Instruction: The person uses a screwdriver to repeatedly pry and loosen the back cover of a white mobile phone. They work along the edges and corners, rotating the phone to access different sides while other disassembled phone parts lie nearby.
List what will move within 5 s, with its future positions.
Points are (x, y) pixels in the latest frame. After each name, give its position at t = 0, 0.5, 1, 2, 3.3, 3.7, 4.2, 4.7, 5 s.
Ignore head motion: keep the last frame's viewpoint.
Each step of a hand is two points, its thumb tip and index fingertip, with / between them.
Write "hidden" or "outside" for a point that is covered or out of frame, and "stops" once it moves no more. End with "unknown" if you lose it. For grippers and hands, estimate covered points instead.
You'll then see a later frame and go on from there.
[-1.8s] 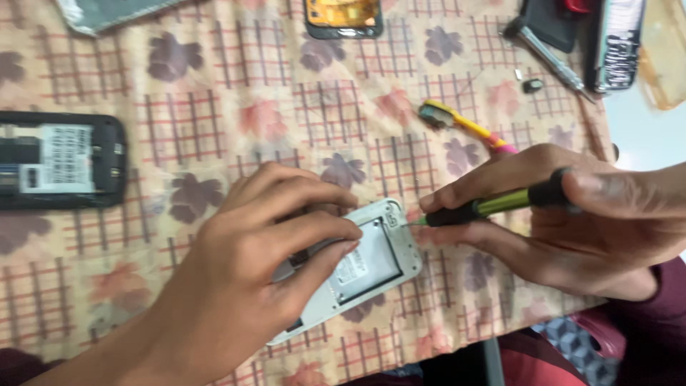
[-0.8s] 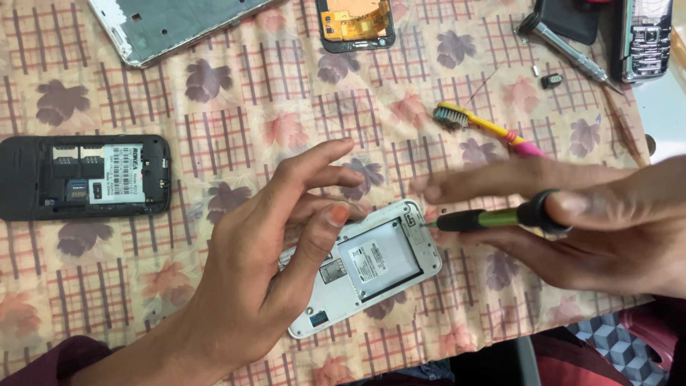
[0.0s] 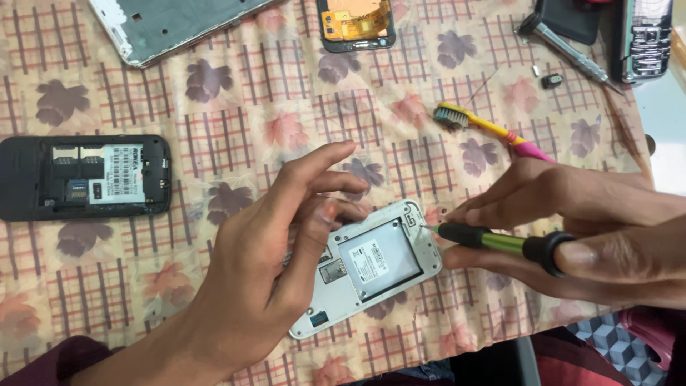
green and black screwdriver: (498, 242) (497, 244) (500, 252) (500, 250) (465, 196) (425, 215) (416, 230) (381, 242) (390, 208)
left hand: (331, 209)/(345, 150) (334, 209)/(353, 154) (344, 218)/(360, 158) (344, 222)/(359, 158) (317, 211)/(353, 162) (322, 214)/(351, 163) (325, 212)/(352, 160) (321, 205)/(349, 154) (320, 205)/(348, 155)
right hand: (498, 275)/(462, 239) (523, 264)/(460, 240) (510, 283)/(452, 233) (534, 257)/(459, 231) (510, 161)/(435, 227) (465, 174)/(392, 233) (414, 260)/(390, 206) (376, 260)/(385, 218) (383, 246)/(412, 146)

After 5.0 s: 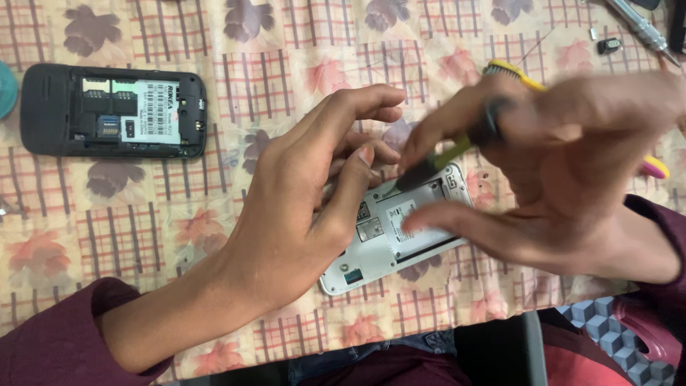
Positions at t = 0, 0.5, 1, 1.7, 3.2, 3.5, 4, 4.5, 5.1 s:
green and black screwdriver: (450, 153) (447, 161) (447, 159) (436, 200) (451, 170) (466, 164) (607, 173) (601, 206) (603, 205)
left hand: (363, 154)/(401, 99) (355, 154)/(390, 96) (353, 155)/(391, 98) (354, 148)/(394, 98) (353, 146)/(397, 98) (355, 147)/(395, 98) (361, 146)/(394, 96) (363, 139)/(392, 87) (363, 141)/(390, 88)
right hand: (429, 200)/(500, 75) (444, 199)/(451, 136) (445, 204)/(416, 139) (435, 230)/(461, 197) (495, 205)/(449, 170) (525, 188)/(446, 186) (549, 193)/(567, 155) (545, 214)/(583, 180) (552, 208)/(574, 191)

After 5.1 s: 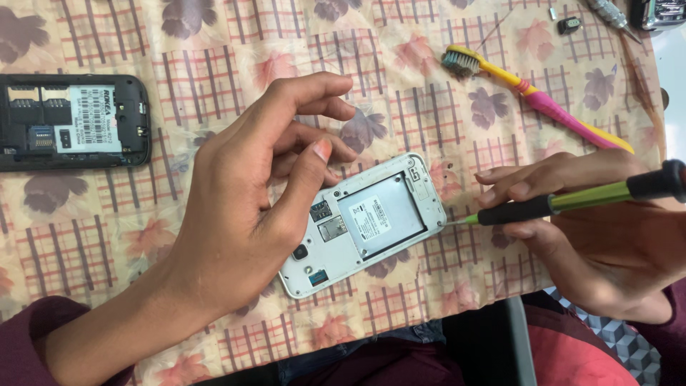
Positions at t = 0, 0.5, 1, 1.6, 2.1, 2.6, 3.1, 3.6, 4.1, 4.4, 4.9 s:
green and black screwdriver: (570, 200) (571, 195) (544, 226) (517, 264) (506, 207) (515, 240) (534, 244) (538, 235) (532, 270) (543, 258) (542, 273)
white mobile phone: (355, 225) (355, 225) (355, 225) (367, 213) (362, 210) (358, 212) (361, 208) (363, 209) (365, 208) stops
left hand: (321, 147)/(345, 90) (323, 151)/(347, 89) (323, 154)/(349, 94) (397, 271)/(416, 218) (393, 267)/(418, 235) (391, 270)/(417, 236) (394, 272)/(421, 236) (393, 269)/(421, 232) (391, 262)/(422, 232) (390, 257)/(419, 232) (394, 262)/(423, 232)
right hand: (521, 204)/(542, 187) (521, 200)/(534, 192) (540, 259)/(517, 197) (561, 277)/(480, 241) (509, 232)/(484, 214) (488, 265)/(502, 227) (560, 255)/(501, 223) (555, 244)/(502, 217) (512, 269)/(501, 212) (547, 267)/(486, 230) (481, 247)/(493, 223)

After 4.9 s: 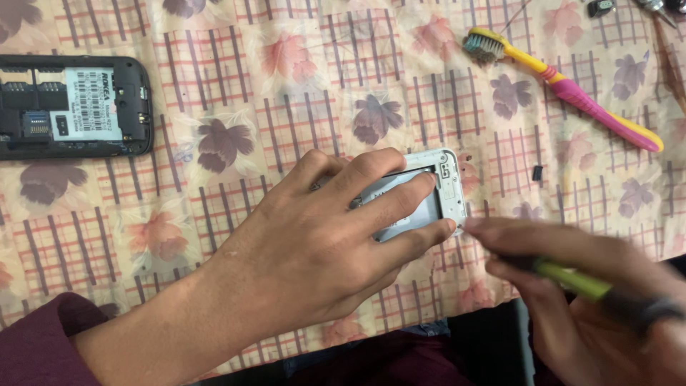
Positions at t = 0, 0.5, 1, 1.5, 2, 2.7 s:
green and black screwdriver: (568, 279) (587, 247) (585, 253) (602, 123) (582, 118) (580, 112)
left hand: (407, 262)/(439, 231) (410, 262)/(435, 220) (414, 278)/(434, 166) (310, 110)/(352, 103) (346, 118)/(368, 114) (348, 135)/(374, 133)
right hand: (502, 249)/(515, 223) (506, 235)/(552, 209) (508, 238)/(545, 223) (526, 151)/(544, 122) (507, 154)/(538, 101) (517, 140)/(509, 131)

